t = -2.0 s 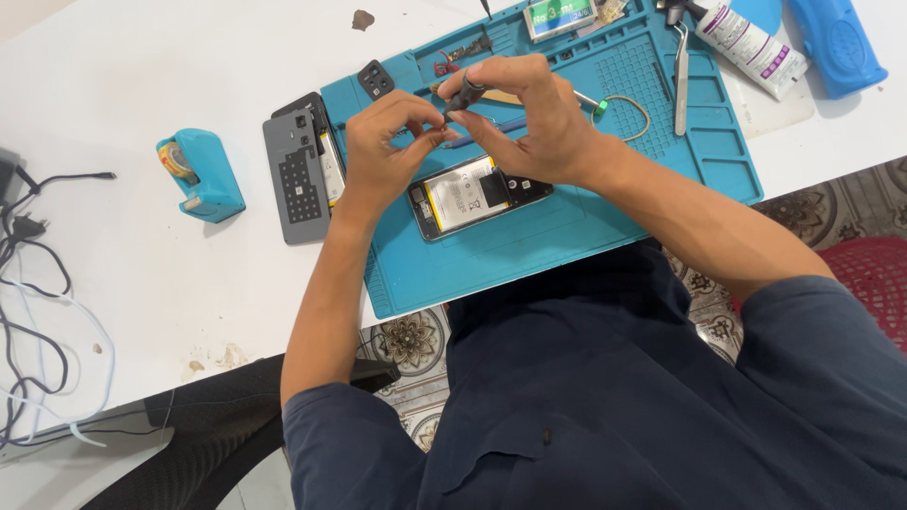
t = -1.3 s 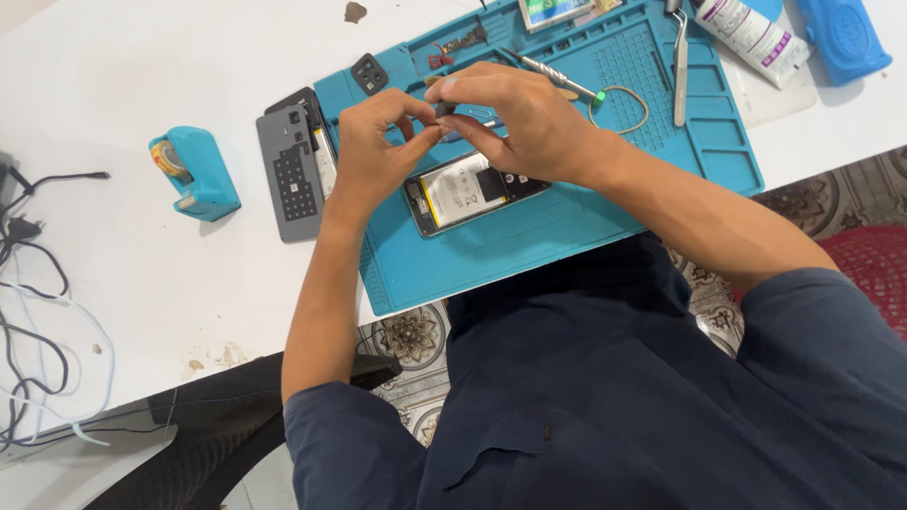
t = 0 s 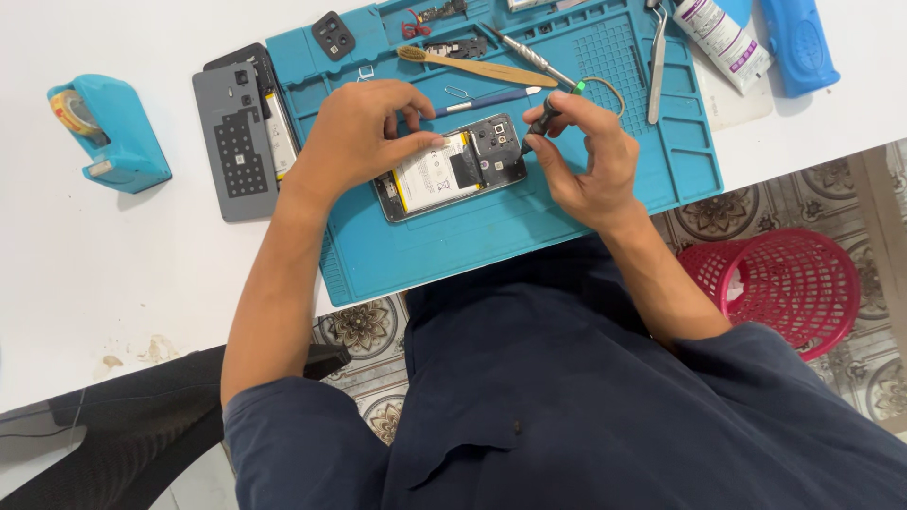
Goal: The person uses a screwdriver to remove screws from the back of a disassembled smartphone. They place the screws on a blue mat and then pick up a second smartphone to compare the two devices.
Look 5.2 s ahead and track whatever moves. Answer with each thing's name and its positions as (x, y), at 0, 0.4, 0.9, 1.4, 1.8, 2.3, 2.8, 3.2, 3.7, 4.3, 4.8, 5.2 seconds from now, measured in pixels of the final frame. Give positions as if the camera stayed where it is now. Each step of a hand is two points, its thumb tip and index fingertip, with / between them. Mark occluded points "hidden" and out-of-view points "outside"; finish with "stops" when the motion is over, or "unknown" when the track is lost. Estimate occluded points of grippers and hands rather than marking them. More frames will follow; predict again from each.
dark grey precision screwdriver: (540, 125) (534, 136) (531, 144) (532, 150) (528, 151) (527, 151) (528, 152) (544, 144) (549, 149) (540, 143) (549, 139) (536, 120)
left hand: (440, 145)/(426, 119) (440, 146)/(428, 118) (441, 144)/(427, 115) (322, 55)/(315, 50) (364, 116)/(359, 99) (349, 117)/(359, 109) (362, 131)/(361, 113) (390, 107)/(378, 100) (455, 116)/(456, 142) (464, 124)/(464, 146) (454, 118)/(472, 101) (432, 93)/(449, 57)
right hand: (528, 136)/(557, 95) (518, 152)/(544, 119) (523, 160)/(541, 126) (519, 159)/(542, 131) (518, 168)/(540, 134) (515, 170)/(540, 131) (514, 173)/(538, 133) (531, 156)/(565, 118) (547, 161)/(617, 142) (535, 156)/(601, 138) (545, 151)/(610, 126) (528, 126)/(554, 100)

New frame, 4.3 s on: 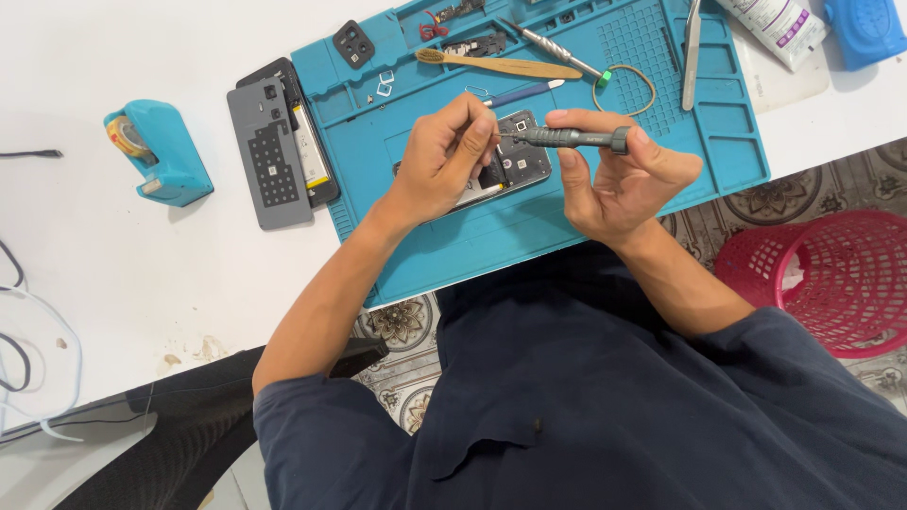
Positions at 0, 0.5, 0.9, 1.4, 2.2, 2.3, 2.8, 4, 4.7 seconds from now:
dark grey precision screwdriver: (567, 137) (577, 133) (563, 113) (562, 110) (550, 121) (547, 126) (560, 114) (557, 118) (553, 122)
left hand: (489, 121)/(490, 142) (477, 116)/(496, 97) (455, 92)/(472, 53) (457, 92)/(478, 58) (406, 61)/(411, 36) (371, 49)/(373, 28) (374, 93)/(365, 77) (388, 130)/(389, 109) (403, 85)/(390, 89)
right hand: (563, 150)/(632, 130) (573, 145)/(641, 118) (556, 119)/(581, 91) (551, 120)/(571, 89) (551, 135)/(557, 104) (542, 136)/(547, 105) (557, 123)/(569, 95) (549, 132)/(570, 95) (547, 138)/(558, 105)

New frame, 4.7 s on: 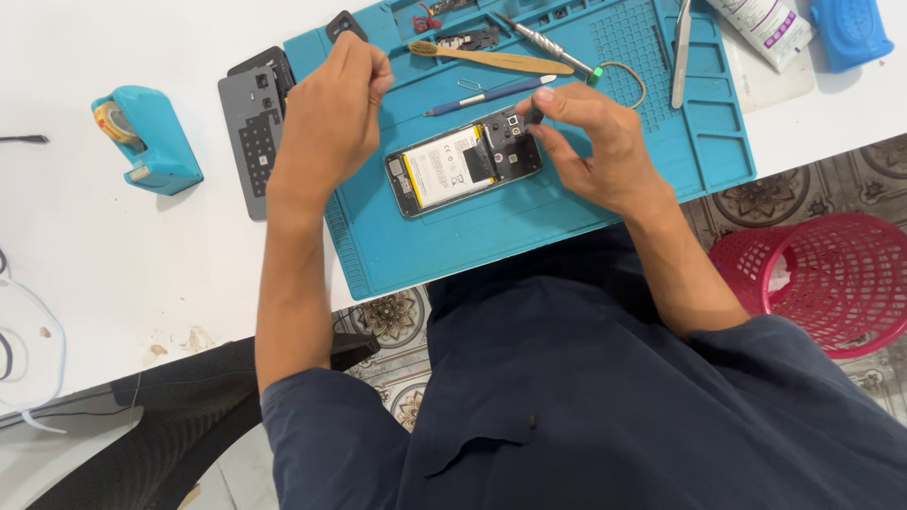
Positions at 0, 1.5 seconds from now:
left hand: (389, 76)/(376, 79) (470, 106)/(472, 132)
right hand: (531, 130)/(540, 96) (516, 134)/(575, 111)

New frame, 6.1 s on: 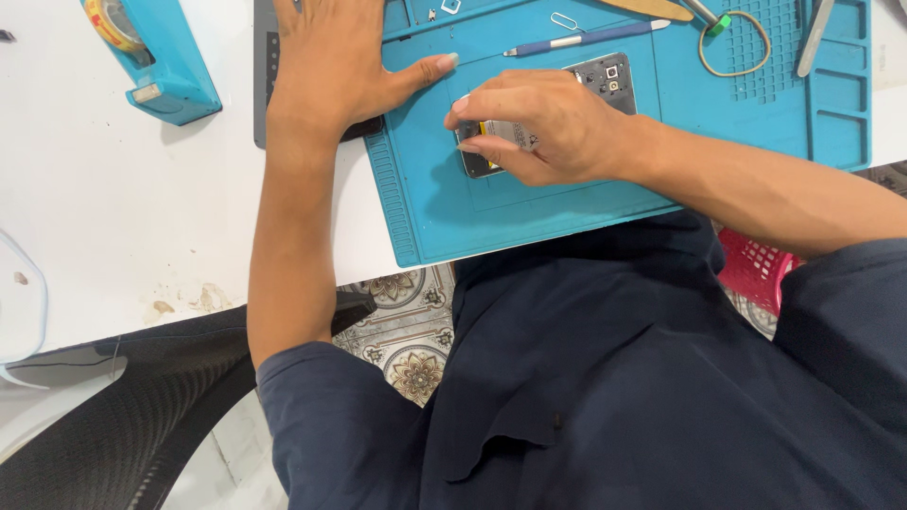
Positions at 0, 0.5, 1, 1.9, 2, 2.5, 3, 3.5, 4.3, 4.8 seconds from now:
dark grey precision screwdriver: (465, 127) (462, 128) (463, 137) (452, 131) (460, 131) (458, 132) (457, 131) (448, 160) (455, 160) (469, 43)
right hand: (474, 150)/(457, 113) (470, 154)/(453, 114) (466, 167)/(451, 135) (473, 154)/(443, 123) (467, 154)/(445, 115) (466, 163)/(441, 126) (468, 160)/(446, 128) (466, 180)/(435, 157) (465, 179)/(429, 178) (467, 67)/(479, 27)

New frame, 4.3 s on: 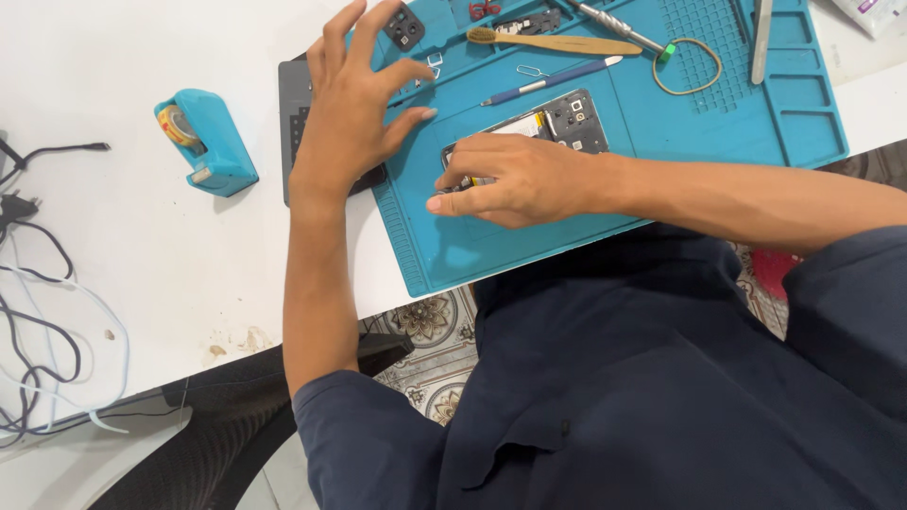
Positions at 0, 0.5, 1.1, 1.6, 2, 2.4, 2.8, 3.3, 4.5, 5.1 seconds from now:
dark grey precision screwdriver: (451, 190) (451, 94) (456, 83) (467, 69) (467, 71) (464, 71) (463, 139) (460, 176) (471, 200) (469, 202)
left hand: (430, 122)/(419, 83) (427, 129)/(421, 105) (430, 128)/(422, 105) (443, 124)/(433, 107) (442, 121)/(431, 114) (449, 120)/(438, 108) (405, 102)/(401, 43) (452, 176)/(448, 48) (410, 73)/(408, 53) (410, 91)/(408, 74)
right hand: (463, 206)/(428, 207) (454, 113)/(455, 81) (457, 100)/(463, 64) (464, 88)/(477, 46) (462, 88)/(477, 45) (462, 91)/(471, 52) (468, 159)/(455, 116) (472, 194)/(450, 164) (467, 211)/(434, 207) (469, 208)/(438, 211)

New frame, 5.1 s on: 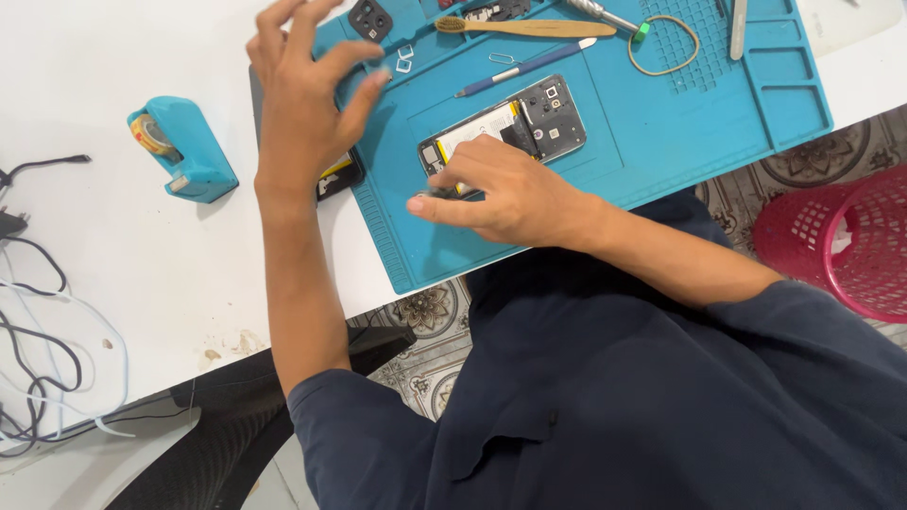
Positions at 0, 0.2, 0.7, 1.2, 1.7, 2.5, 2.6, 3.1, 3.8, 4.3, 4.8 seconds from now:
dark grey precision screwdriver: (439, 195) (436, 191) (436, 192) (438, 189) (438, 185) (439, 179) (437, 181) (439, 175) (449, 176) (436, 190) (442, 193)
left hand: (377, 84)/(373, 67) (392, 105)/(393, 95) (391, 108)/(397, 92) (394, 112)/(399, 100) (395, 102)/(401, 95) (401, 91)/(397, 89) (400, 90)/(398, 89) (403, 88)/(398, 87) (396, 92)/(398, 91) (388, 88)/(388, 93) (392, 77)/(385, 73)
right hand: (442, 201)/(405, 207) (444, 208)/(409, 197) (443, 205)/(413, 200) (437, 209)/(412, 187) (440, 194)/(416, 178) (454, 188)/(428, 180) (455, 191)/(426, 183) (446, 198)/(427, 173) (448, 191)/(434, 167) (452, 197)/(424, 189) (442, 210)/(414, 194)

